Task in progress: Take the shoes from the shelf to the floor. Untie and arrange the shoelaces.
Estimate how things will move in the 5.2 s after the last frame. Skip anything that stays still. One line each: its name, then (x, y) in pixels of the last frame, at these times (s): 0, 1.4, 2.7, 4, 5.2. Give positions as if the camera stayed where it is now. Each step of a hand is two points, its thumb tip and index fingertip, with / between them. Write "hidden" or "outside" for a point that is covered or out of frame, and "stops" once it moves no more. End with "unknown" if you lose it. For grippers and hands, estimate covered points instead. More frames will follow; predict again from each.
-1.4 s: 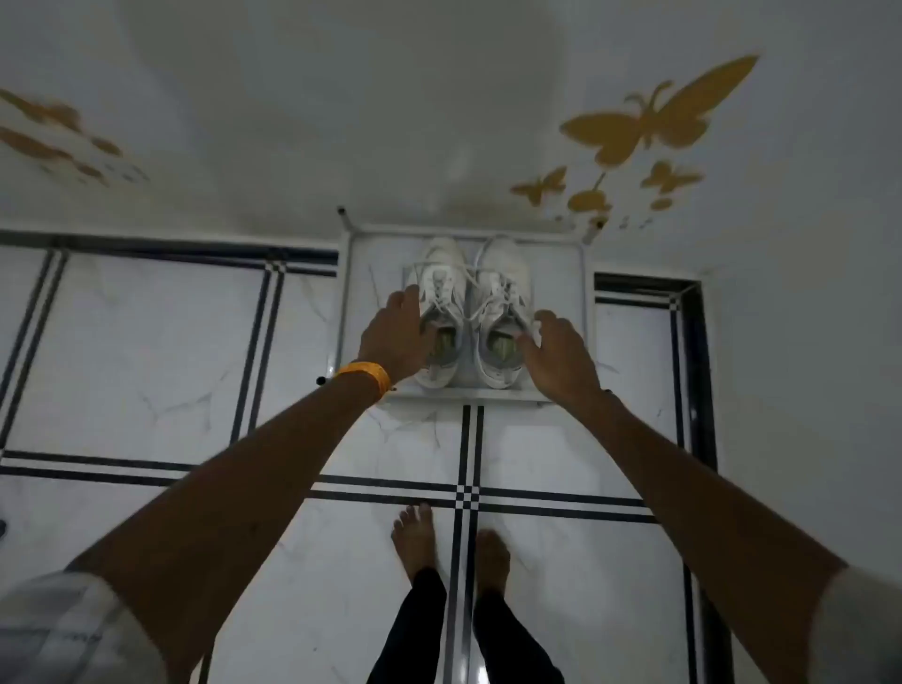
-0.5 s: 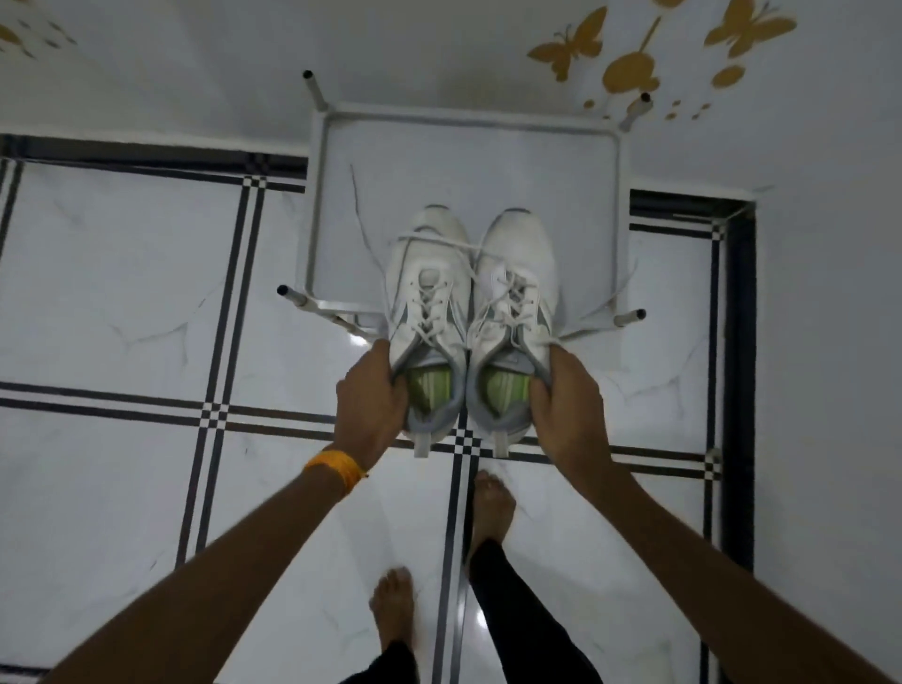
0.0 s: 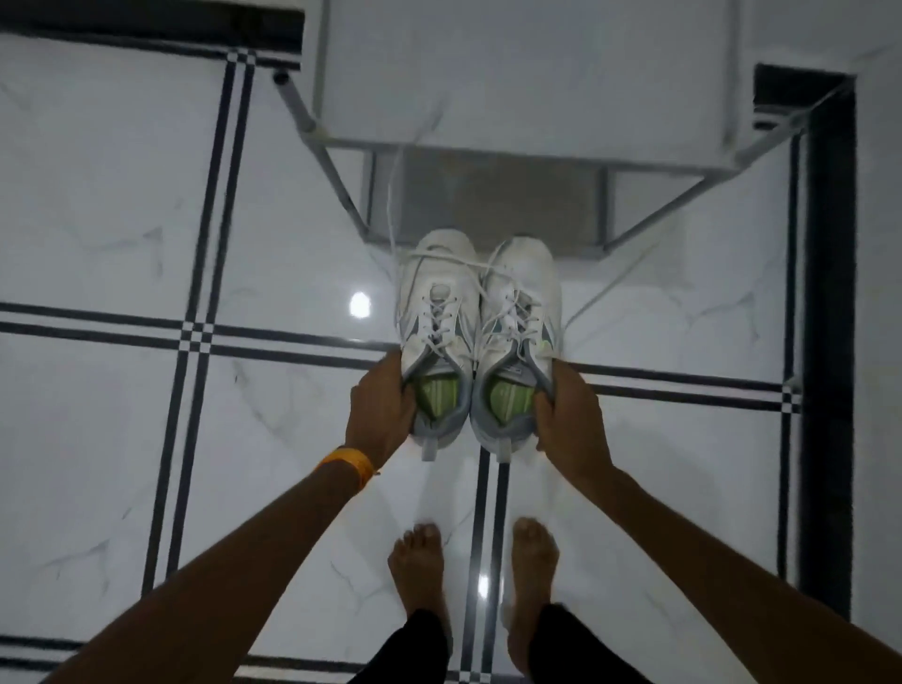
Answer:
white and grey sneaker (left foot): (438, 338) (463, 381) (462, 387) (464, 419) (463, 413)
white and grey sneaker (right foot): (516, 343) (512, 394) stops
left hand: (407, 376)/(411, 363) (444, 359)/(444, 361) (458, 365)/(433, 378) (493, 346)/(489, 368) (484, 355)/(484, 360)
right hand: (544, 389)/(540, 370) (484, 369)/(482, 375) (476, 374)/(493, 379) (487, 375)/(488, 362) (501, 333)/(497, 324)

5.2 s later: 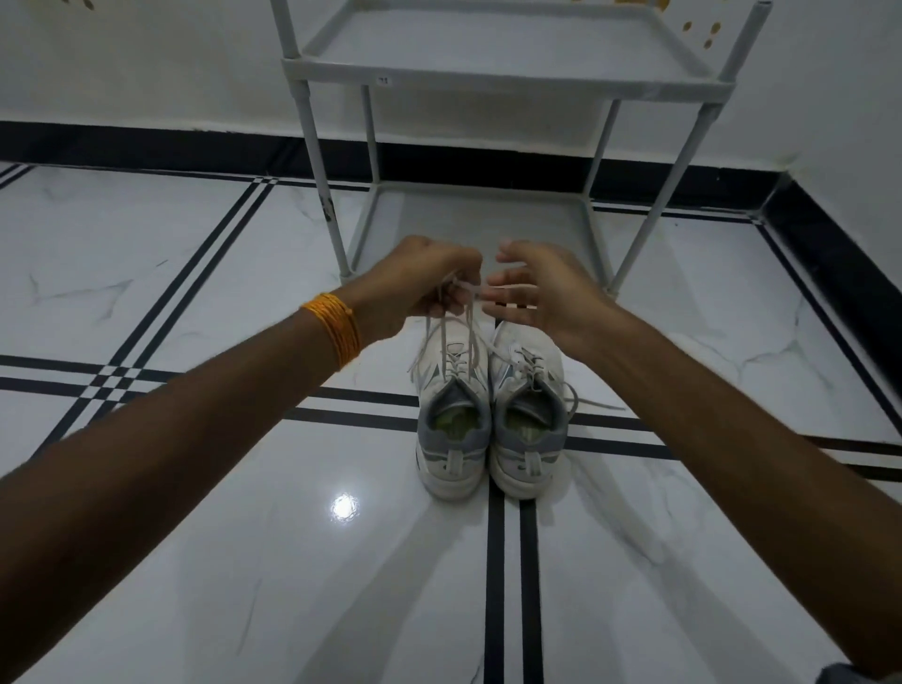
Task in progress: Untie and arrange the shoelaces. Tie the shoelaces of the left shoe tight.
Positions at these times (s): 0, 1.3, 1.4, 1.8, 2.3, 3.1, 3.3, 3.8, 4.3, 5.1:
left hand: (479, 273)/(479, 284) (429, 367)/(432, 362) (439, 371)/(442, 369) (436, 371)/(430, 376) (441, 371)/(440, 374) (432, 392)/(427, 393) (431, 389)/(427, 392) (430, 348)/(444, 365) (454, 356)/(461, 348) (459, 350)/(450, 352)
right hand: (500, 250)/(494, 262) (551, 357)/(549, 347) (497, 374)/(491, 359) (504, 373)/(495, 373) (477, 381)/(475, 375) (477, 379)/(492, 390) (458, 344)/(451, 359) (465, 358)/(458, 350) (472, 352)/(472, 349) (464, 366)/(472, 348)

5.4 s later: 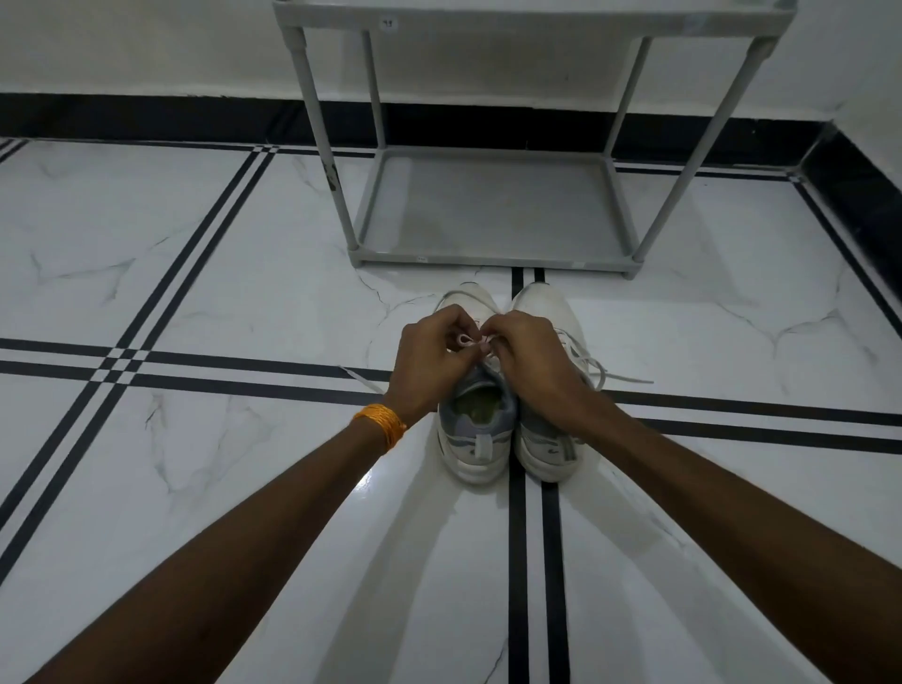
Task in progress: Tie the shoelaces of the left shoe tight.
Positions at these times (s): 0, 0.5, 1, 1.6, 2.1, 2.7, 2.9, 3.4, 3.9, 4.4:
left hand: (489, 341)/(476, 335) (476, 335)/(474, 334) (471, 333)/(483, 349) (464, 334)/(476, 352) (442, 330)/(450, 320) (435, 353)/(430, 351) (428, 356)/(424, 354) (393, 369)/(397, 364) (414, 376)/(409, 352) (462, 370)/(470, 348)
right hand: (491, 336)/(479, 330) (493, 334)/(488, 346) (489, 349)/(491, 313) (476, 347)/(479, 334) (512, 334)/(521, 341) (519, 349)/(532, 359) (518, 341)/(519, 349) (535, 353)/(550, 373) (535, 330)/(541, 321) (509, 383)/(495, 368)

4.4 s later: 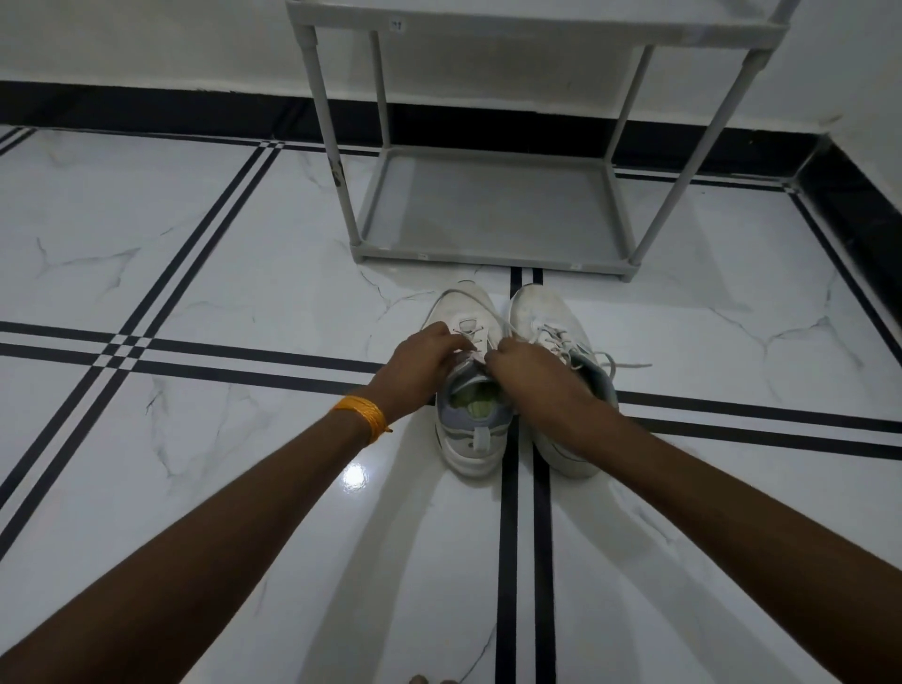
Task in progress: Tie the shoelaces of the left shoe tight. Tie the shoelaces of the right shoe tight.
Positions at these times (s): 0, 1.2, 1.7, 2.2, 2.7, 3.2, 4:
white and grey sneaker (left foot): (469, 379) (444, 383) stops
white and grey sneaker (right foot): (561, 381) (561, 381) (582, 386) (584, 390) (586, 392) (610, 399) (622, 399)
left hand: (461, 365)/(468, 343) (433, 374)/(450, 322) (553, 364)/(556, 360) (548, 375)/(547, 369) (552, 348)/(530, 342) (610, 335)/(578, 345) (594, 324)/(583, 317)
right hand: (505, 377)/(492, 363) (494, 350)/(487, 334) (595, 362)/(594, 373) (572, 381)/(607, 387) (577, 365)/(617, 378) (590, 279)/(604, 303) (625, 243)/(621, 268)

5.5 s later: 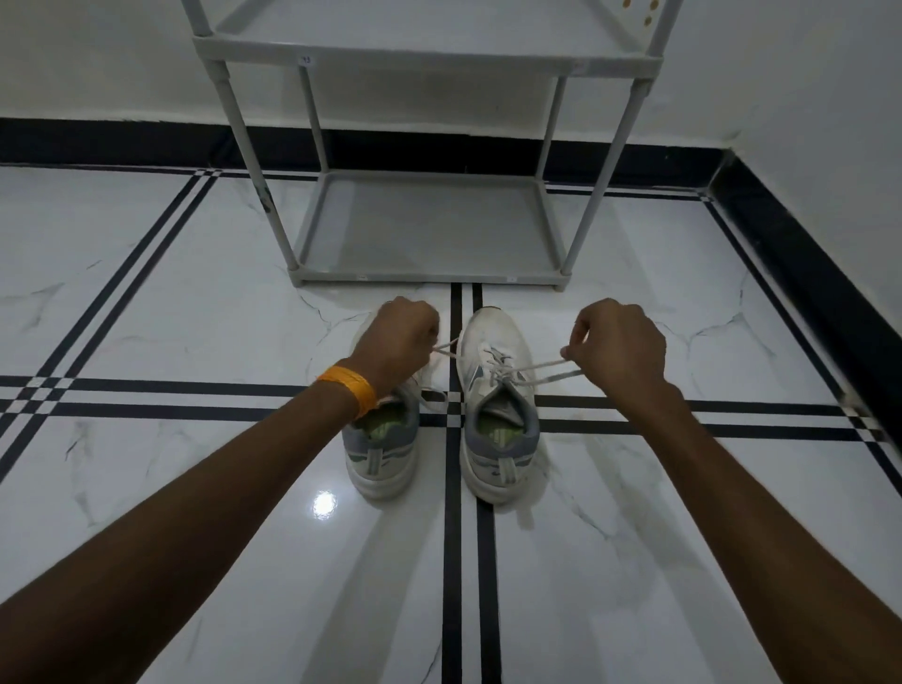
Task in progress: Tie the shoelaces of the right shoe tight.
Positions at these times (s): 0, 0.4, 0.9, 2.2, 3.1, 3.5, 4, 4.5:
white and grey sneaker (right foot): (498, 405) (494, 402) (493, 403) (488, 402) (479, 400) stops
left hand: (431, 331)/(434, 334) (438, 352)/(435, 342) (481, 375)/(475, 372) (475, 371)/(470, 369) (448, 380)/(443, 383) (447, 370)/(434, 381) (474, 353)/(481, 354) (480, 365)/(457, 352)
right hand: (564, 345)/(579, 344) (542, 373)/(567, 365) (511, 401)/(517, 385) (512, 388)/(515, 387) (509, 374)/(510, 387) (492, 350)/(483, 345) (488, 354)/(491, 355) (489, 358)/(491, 353)

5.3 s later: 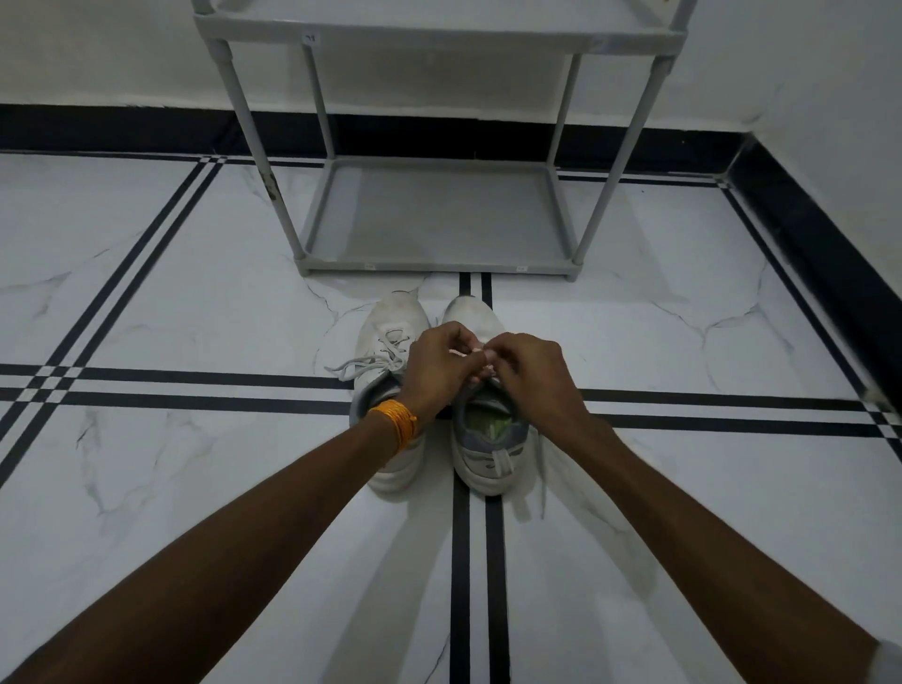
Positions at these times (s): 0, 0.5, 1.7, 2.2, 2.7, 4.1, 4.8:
left hand: (490, 353)/(477, 353) (484, 352)/(488, 341) (448, 357)/(455, 344) (442, 359)/(442, 350) (450, 347)/(460, 324) (432, 344)/(427, 315) (458, 377)/(458, 360)
right hand: (495, 354)/(486, 349) (501, 352)/(498, 343) (527, 370)/(534, 377) (540, 371)/(549, 372) (535, 380)/(547, 397) (556, 352)/(551, 356) (524, 411)/(524, 396)

